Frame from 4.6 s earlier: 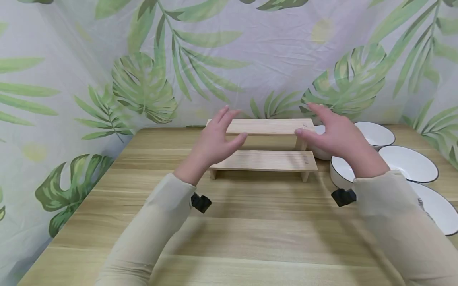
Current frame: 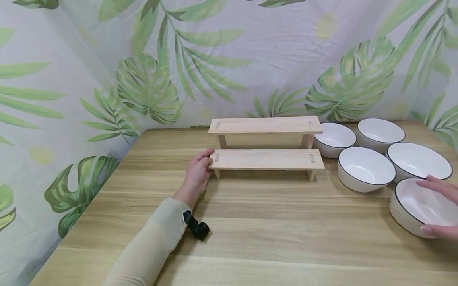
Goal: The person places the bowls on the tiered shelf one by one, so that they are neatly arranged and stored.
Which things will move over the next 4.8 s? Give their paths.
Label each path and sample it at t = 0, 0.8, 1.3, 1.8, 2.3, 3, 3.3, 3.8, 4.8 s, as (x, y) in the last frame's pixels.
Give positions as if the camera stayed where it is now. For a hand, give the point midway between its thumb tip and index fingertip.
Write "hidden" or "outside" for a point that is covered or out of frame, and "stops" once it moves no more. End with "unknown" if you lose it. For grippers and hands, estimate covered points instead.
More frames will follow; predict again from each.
large white bowl with black rim: (425, 208) (429, 207) (424, 196) (420, 181) (403, 163) (361, 147) (344, 141) (313, 131) (266, 123)
right hand: (405, 202) (413, 198) (412, 188) (407, 171) (386, 152) (346, 139) (331, 132) (299, 123) (253, 116)

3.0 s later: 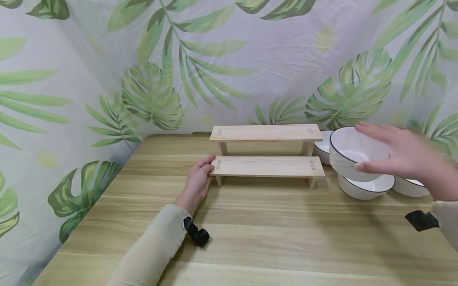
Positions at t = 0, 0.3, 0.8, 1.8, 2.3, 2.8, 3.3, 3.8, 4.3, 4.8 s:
large white bowl with black rim: (360, 153) (343, 148) (312, 138) (267, 130) (245, 127) (230, 125) (222, 123) stops
right hand: (346, 146) (331, 139) (299, 129) (255, 122) (232, 120) (217, 123) (209, 122) (206, 122) (208, 116) (218, 113)

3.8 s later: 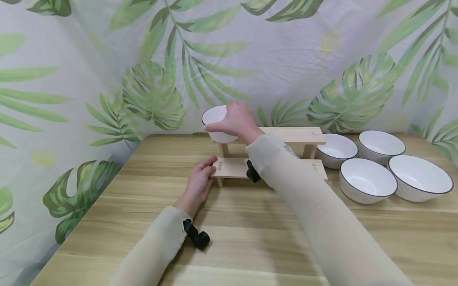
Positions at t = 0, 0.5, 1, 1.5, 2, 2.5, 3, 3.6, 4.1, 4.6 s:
right hand: (209, 123) (211, 117) (221, 114) (249, 108) (284, 111) (321, 125) (357, 143) (355, 162) (351, 168) (347, 170)

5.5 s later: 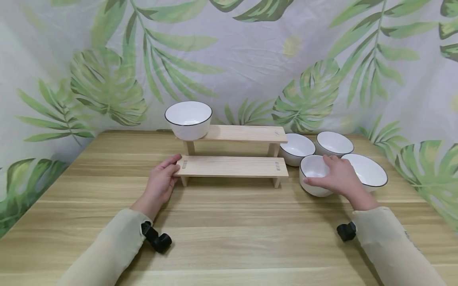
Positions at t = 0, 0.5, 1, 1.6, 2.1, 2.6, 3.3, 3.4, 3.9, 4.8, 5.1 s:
medium white bowl with black rim: (318, 176) (319, 168) (314, 159) (309, 148) (296, 139) (282, 137) (264, 130) (261, 130) (248, 125) (233, 122) (234, 122)
right hand: (305, 167) (306, 160) (304, 152) (298, 141) (286, 131) (271, 127) (252, 122) (249, 122) (233, 123) (219, 121) (220, 122)

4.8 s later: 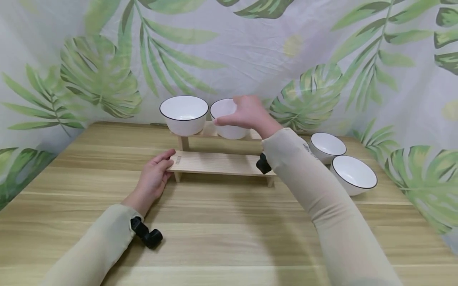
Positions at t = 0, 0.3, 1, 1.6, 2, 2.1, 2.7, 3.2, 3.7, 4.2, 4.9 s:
right hand: (216, 117) (217, 119) (215, 118) (220, 105) (233, 101) (238, 101) (264, 104) (282, 110) (288, 124) (285, 138) (279, 145)

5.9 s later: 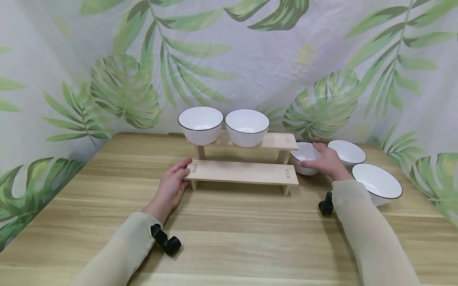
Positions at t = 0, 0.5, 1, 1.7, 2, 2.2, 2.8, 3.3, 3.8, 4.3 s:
small white bowl with black rim: (307, 159) (310, 154) (316, 149) (322, 136) (320, 133) (319, 132) (308, 133) (307, 133) (302, 133) (302, 133)
right hand: (297, 153) (300, 147) (305, 142) (311, 128) (306, 124) (301, 123) (288, 123) (282, 123) stops

